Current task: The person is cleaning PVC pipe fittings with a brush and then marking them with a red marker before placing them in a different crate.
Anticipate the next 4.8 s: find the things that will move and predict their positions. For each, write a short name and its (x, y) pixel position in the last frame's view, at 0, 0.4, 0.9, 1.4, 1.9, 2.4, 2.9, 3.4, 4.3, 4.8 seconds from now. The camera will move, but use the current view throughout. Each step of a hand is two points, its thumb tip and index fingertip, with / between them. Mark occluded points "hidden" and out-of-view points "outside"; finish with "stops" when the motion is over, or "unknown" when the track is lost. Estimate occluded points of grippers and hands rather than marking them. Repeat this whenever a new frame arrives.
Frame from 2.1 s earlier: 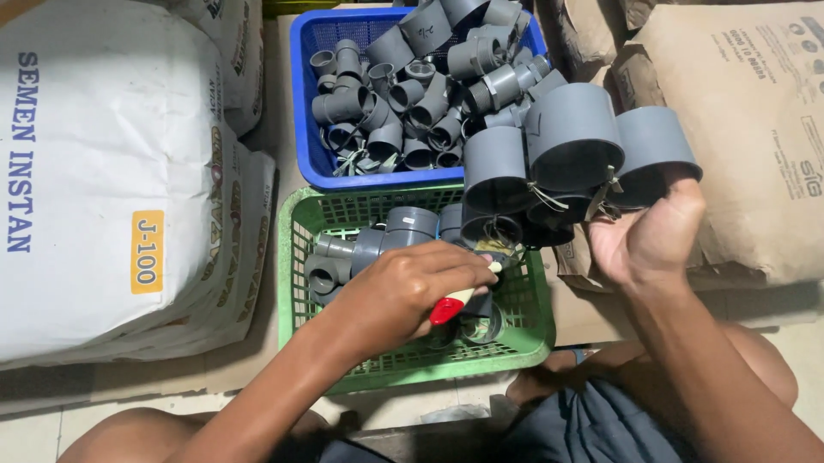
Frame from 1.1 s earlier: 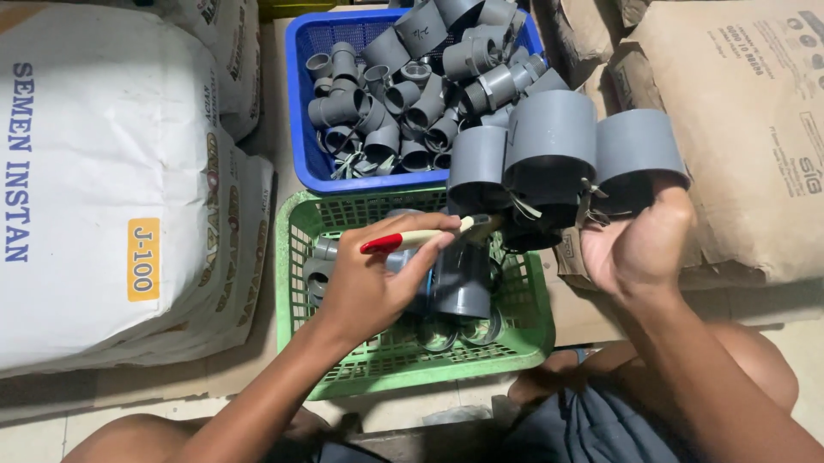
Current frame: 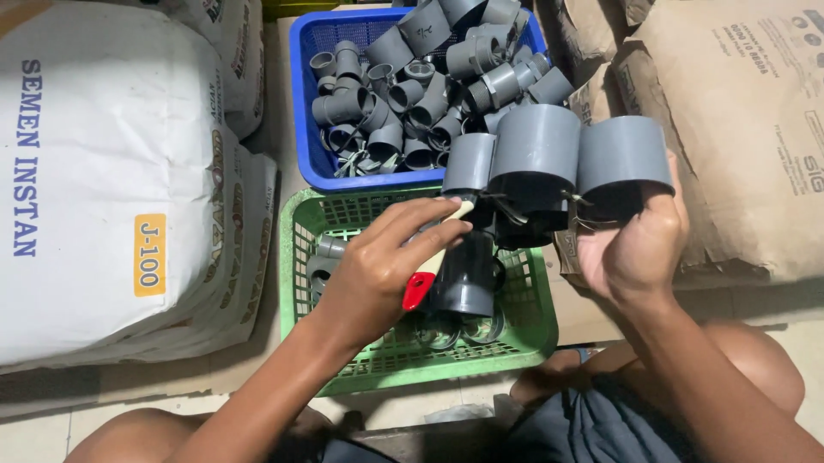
paintbrush with red-tipped cream handle: (444, 234) (462, 249) (469, 247) (459, 247) (472, 264) (476, 270) (486, 272) (445, 233) (373, 174) (360, 170)
tied bundle of grey PVC pipe couplings: (546, 175) (545, 180) (542, 183) (541, 177) (518, 195) (530, 187) (531, 185) (516, 195) (547, 176) (571, 161)
left hand: (444, 244)/(461, 224) (467, 266)/(483, 250) (475, 264)/(485, 245) (470, 263)/(481, 248) (470, 258)/(488, 254) (482, 259)/(491, 261) (477, 274)/(503, 270) (459, 239)/(475, 221) (358, 164)/(374, 161) (350, 156)/(367, 158)
right hand: (633, 170)/(636, 136) (631, 177)/(637, 138) (628, 176)/(631, 145) (623, 172)/(627, 138) (588, 186)/(596, 155) (603, 181)/(610, 143) (603, 179)/(611, 143) (586, 194)/(590, 149) (636, 165)/(632, 133) (670, 152)/(636, 123)

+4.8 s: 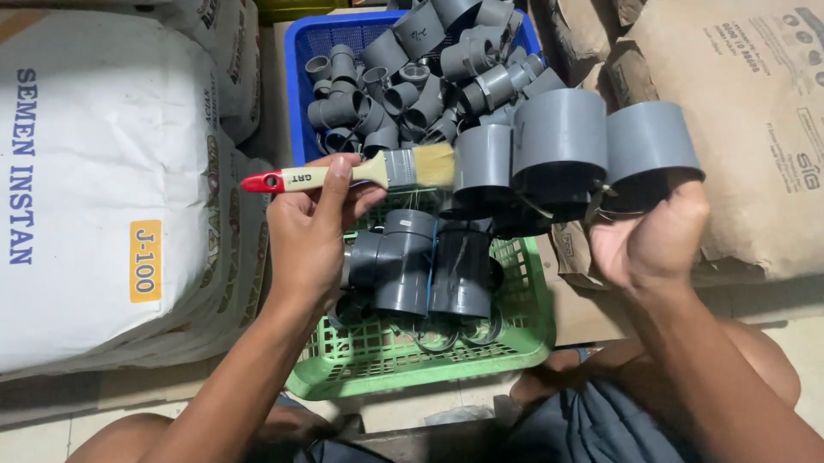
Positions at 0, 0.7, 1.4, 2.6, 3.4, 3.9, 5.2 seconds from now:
paintbrush with red-tipped cream handle: (354, 174) (387, 190) (353, 165) (389, 184) (367, 170) (387, 186) (397, 189)
tied bundle of grey PVC pipe couplings: (564, 162) (570, 161) (563, 162) (557, 176) (518, 206) (520, 209) (527, 201)
left hand: (343, 160)/(361, 161) (384, 179)/(398, 180) (343, 149)/(362, 155) (381, 170)/(401, 173) (352, 154)/(372, 155) (387, 174)/(396, 177) (398, 180)/(412, 185)
right hand: (662, 152)/(628, 123) (669, 148)/(632, 127) (654, 150)/(627, 133) (632, 165)/(635, 127) (563, 186)/(570, 156) (573, 205)/(572, 161) (580, 182)/(590, 150)

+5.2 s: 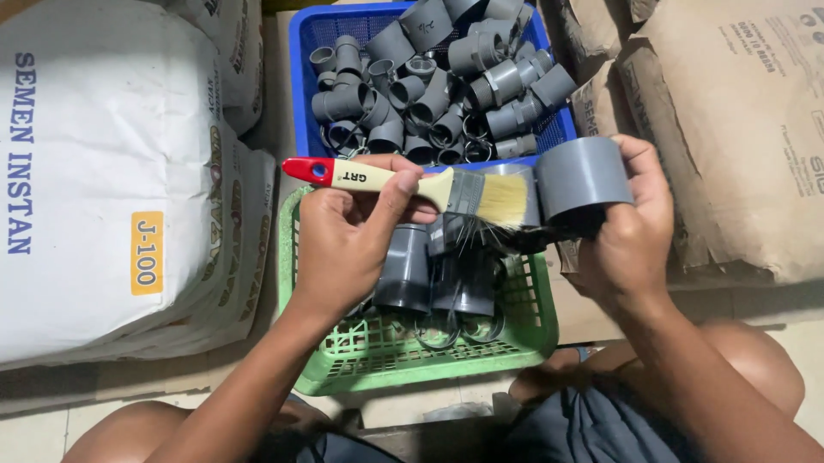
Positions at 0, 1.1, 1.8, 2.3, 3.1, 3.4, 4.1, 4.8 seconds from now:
paintbrush with red-tipped cream handle: (409, 185) (378, 169) (399, 187) (432, 224) (479, 271) (492, 286) (551, 188) (560, 212)
tied bundle of grey PVC pipe couplings: (538, 199) (545, 199) (516, 219) (531, 196) (453, 261) (458, 263) (424, 247) (417, 255)
left hand: (411, 176)/(424, 181) (378, 157)/(388, 158) (398, 173)/(407, 181) (431, 207)/(436, 196) (495, 270)/(485, 265) (505, 289)/(503, 278) (381, 161)/(389, 197) (375, 163)/(381, 196)
right hand: (594, 181)/(604, 149) (605, 183)/(612, 151) (560, 209)/(565, 170) (584, 200)/(591, 149) (521, 260)/(488, 194) (489, 253)/(463, 229) (606, 162)/(586, 169) (630, 158)/(607, 180)

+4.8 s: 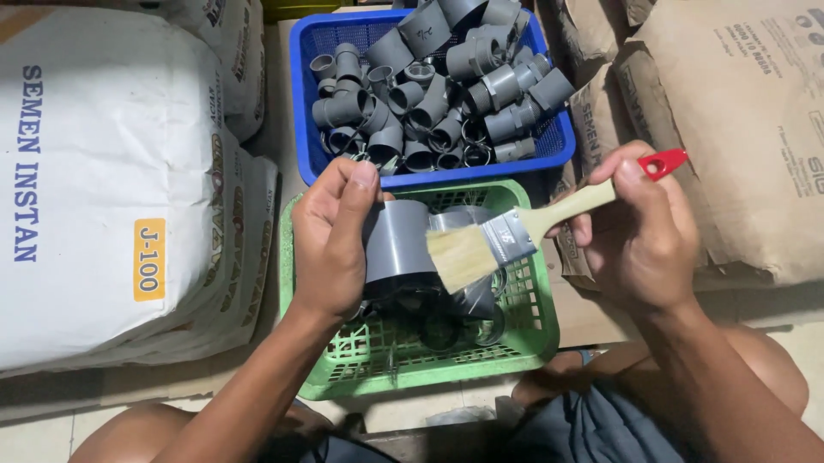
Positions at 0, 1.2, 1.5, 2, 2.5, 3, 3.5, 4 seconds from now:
paintbrush with red-tipped cream handle: (554, 216) (549, 213) (597, 182) (596, 178) (565, 198) (538, 199) (537, 190) (551, 179)
tied bundle of grey PVC pipe couplings: (412, 260) (387, 241) (394, 240) (403, 245) (409, 250) (405, 253) (404, 243) (400, 231)
left hand: (369, 170)/(376, 202) (255, 128)/(304, 164) (279, 132)/(318, 169) (332, 153)/(353, 190) (347, 157)/(367, 196) (355, 161)/(365, 197) (354, 156)/(362, 193) (383, 164)/(383, 167)
right hand: (621, 162)/(599, 184) (579, 163)/(563, 188) (668, 140)/(641, 160) (653, 155)/(633, 163) (625, 161)/(597, 172) (592, 172)/(568, 179) (598, 169)/(572, 174) (618, 158)/(593, 162)

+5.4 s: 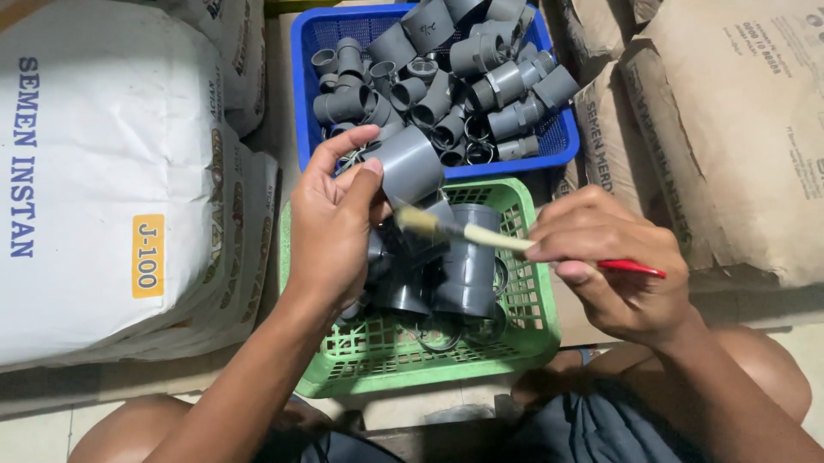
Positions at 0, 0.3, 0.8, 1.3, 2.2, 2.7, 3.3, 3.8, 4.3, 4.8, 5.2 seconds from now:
paintbrush with red-tipped cream handle: (521, 244) (544, 210) (552, 199) (576, 181) (584, 200) (521, 202) (572, 194) (586, 203) (580, 150) (546, 177) (555, 211)
tied bundle of grey PVC pipe couplings: (407, 206) (390, 188) (393, 213) (393, 239) (406, 242) (421, 230) (475, 249) (439, 254) (428, 243) (419, 235) (422, 240)
left hand: (375, 162)/(377, 134) (327, 172)/(342, 137) (316, 139)/(315, 134) (330, 150)/(342, 157) (344, 151)/(353, 165) (341, 139)/(355, 152) (443, 209)/(427, 256) (426, 189)/(391, 244) (413, 175)/(382, 231) (402, 169)/(377, 226) (403, 172)/(379, 232)
right hand: (560, 271)/(534, 260) (575, 222)/(554, 220) (593, 176)/(561, 186) (615, 145)/(587, 169) (629, 166)/(598, 190) (479, 263)/(476, 183) (525, 244)/(524, 177) (637, 148)/(575, 179) (687, 119)/(609, 139) (612, 149)/(570, 165) (586, 178)/(535, 203)

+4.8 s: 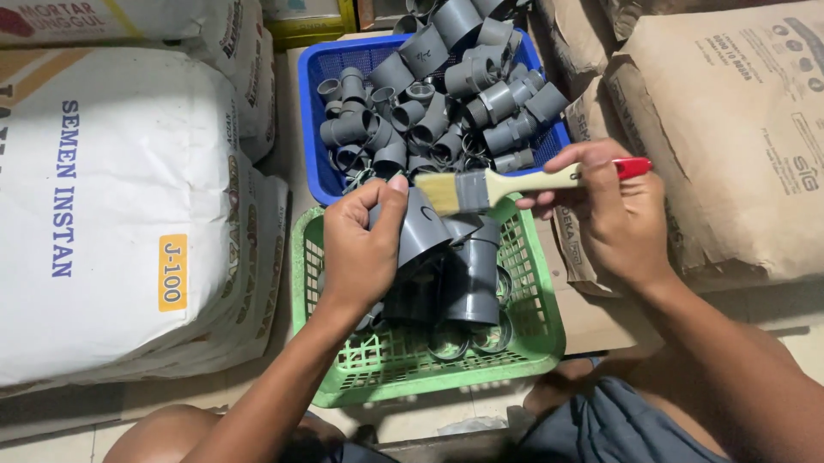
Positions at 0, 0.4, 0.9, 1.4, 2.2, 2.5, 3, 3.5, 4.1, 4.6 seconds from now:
paintbrush with red-tipped cream handle: (530, 181) (540, 212) (558, 206) (573, 178) (538, 201) (509, 255) (494, 288) (510, 238) (545, 250) (508, 239)
tied bundle of grey PVC pipe couplings: (417, 239) (420, 244) (422, 246) (415, 234) (415, 207) (408, 204) (398, 207) (403, 217) (411, 216) (411, 210)
left hand: (399, 180)/(379, 232) (401, 183)/(380, 237) (408, 185)/(409, 239) (398, 179)/(411, 209) (387, 187)/(407, 197) (384, 184)/(395, 188) (356, 167)/(353, 196) (362, 156)/(376, 194) (375, 165)/(375, 202) (391, 174)/(388, 205)
right hand: (585, 153)/(551, 170) (564, 180)/(522, 206) (588, 158)/(543, 198) (626, 147)/(576, 171) (559, 215)/(521, 201) (502, 253)/(487, 258) (490, 323)/(472, 292) (519, 281)/(492, 240) (578, 251)/(520, 251) (533, 238)/(480, 238)

